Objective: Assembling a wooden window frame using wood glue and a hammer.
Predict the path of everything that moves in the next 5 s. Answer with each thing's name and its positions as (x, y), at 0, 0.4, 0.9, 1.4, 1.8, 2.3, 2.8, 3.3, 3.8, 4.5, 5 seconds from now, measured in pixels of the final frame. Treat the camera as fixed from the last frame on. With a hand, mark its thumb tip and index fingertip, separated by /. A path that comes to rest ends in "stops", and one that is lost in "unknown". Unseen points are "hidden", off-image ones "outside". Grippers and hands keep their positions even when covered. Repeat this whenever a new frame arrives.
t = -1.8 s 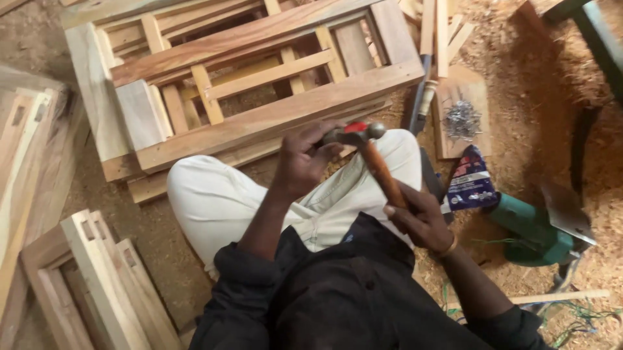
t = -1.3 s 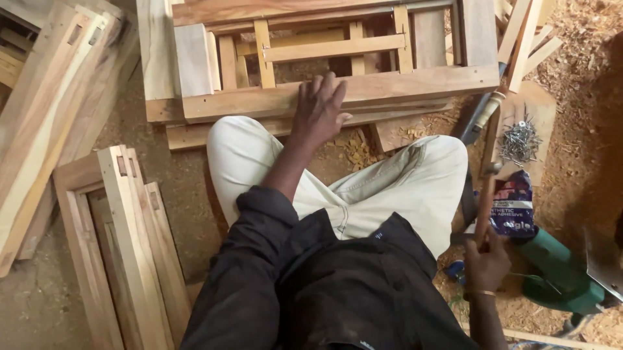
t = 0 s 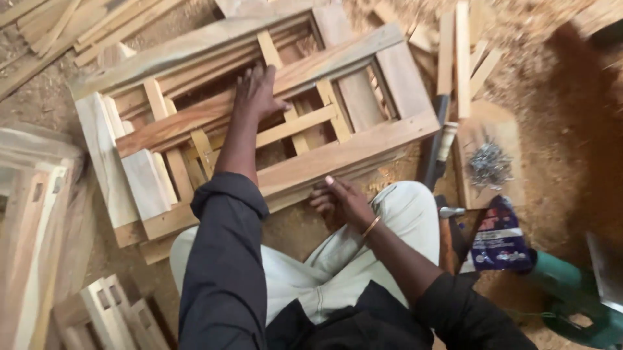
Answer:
ball-peen hammer with wooden handle: (446, 238) (446, 238) (446, 238) (446, 238) (446, 238) (446, 238) (446, 238) (446, 238) (446, 238) (461, 273) (473, 261)
wooden window frame with crossbars: (280, 126) (266, 147) (162, 92) (294, 129) (247, 142) (271, 151) (249, 159) (242, 142) stops
left hand: (288, 111)/(271, 71) (257, 121)/(252, 92) outside (250, 209)/(251, 194) (248, 215)/(261, 210) (308, 227)/(301, 220) (330, 214)/(326, 204) (380, 251)/(380, 236) (386, 252)/(386, 234) (361, 239)/(369, 237) (295, 155)/(299, 150)
right hand: (328, 183)/(318, 188) (323, 187)/(308, 190) (287, 114)/(377, 28) unknown

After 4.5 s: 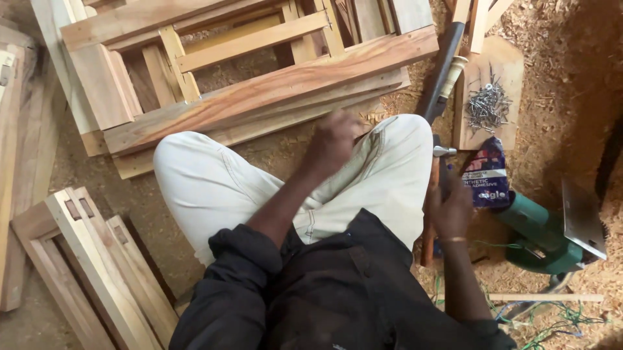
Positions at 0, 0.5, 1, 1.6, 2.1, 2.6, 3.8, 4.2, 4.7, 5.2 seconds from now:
ball-peen hammer with wooden handle: (432, 194) (442, 178) (374, 78) (373, 70) (348, 39) (347, 39) (356, 73) (352, 47) (357, 60) (351, 87)
left hand: (353, 130)/(360, 128) (301, 42)/(305, 37) (301, 27)/(306, 16) (300, 30)/(305, 24) (306, 45)/(314, 29) (303, 48)/(310, 33) (300, 44)/(304, 26) (309, 50)/(316, 36) (302, 44)/(305, 34) (289, 40)/(296, 30)
right hand: (437, 184)/(446, 177) (425, 187)/(433, 175) (363, 86)/(380, 53) (358, 89)/(373, 56) (339, 41)/outside (335, 40)/outside (349, 73)/(363, 41) (341, 43)/(339, 2) (344, 68)/(359, 29) (341, 95)/(353, 63)

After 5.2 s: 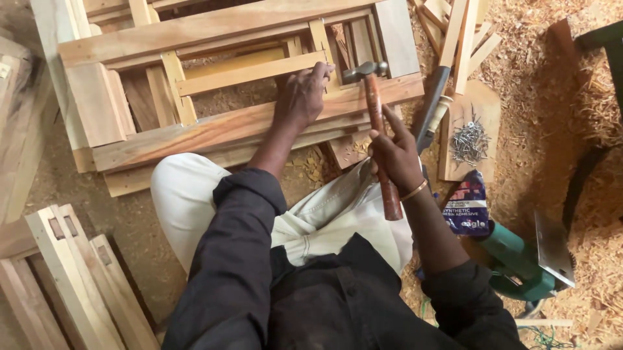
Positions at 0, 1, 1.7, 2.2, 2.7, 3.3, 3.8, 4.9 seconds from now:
ball-peen hammer with wooden handle: (378, 126) (390, 120) (387, 88) (367, 76) (376, 166) (381, 171) (411, 159) (407, 154)
left hand: (321, 77)/(328, 68) (321, 74)/(328, 65) (321, 76)/(328, 63) (320, 77)/(329, 61) (269, 72)/(268, 69) (289, 106)/(290, 103) (288, 109)/(286, 106) (293, 96)/(292, 91)
right hand: (371, 135)/(382, 105) (378, 136)/(395, 103) (374, 97)/(393, 60) (361, 84)/(375, 46) (365, 181)/(381, 143) (379, 181)/(369, 165) (402, 170)/(401, 150) (404, 162)/(397, 142)

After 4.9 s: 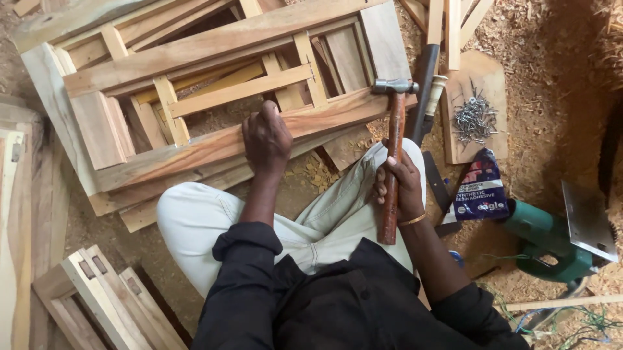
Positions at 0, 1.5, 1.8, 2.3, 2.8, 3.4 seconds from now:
ball-peen hammer with wooden handle: (394, 151) (370, 141) (352, 153) (366, 177) (367, 159) (332, 124)
left hand: (274, 112)/(272, 107) (269, 122)/(270, 119) (269, 122)/(271, 118) (297, 99)/(296, 95) (303, 101)/(301, 99) (302, 108)/(301, 108)
right hand: (391, 160)/(383, 141) (360, 149)/(360, 138) (345, 161)/(345, 145) (361, 190)/(359, 172) (366, 192)/(369, 161) (353, 162)/(337, 124)

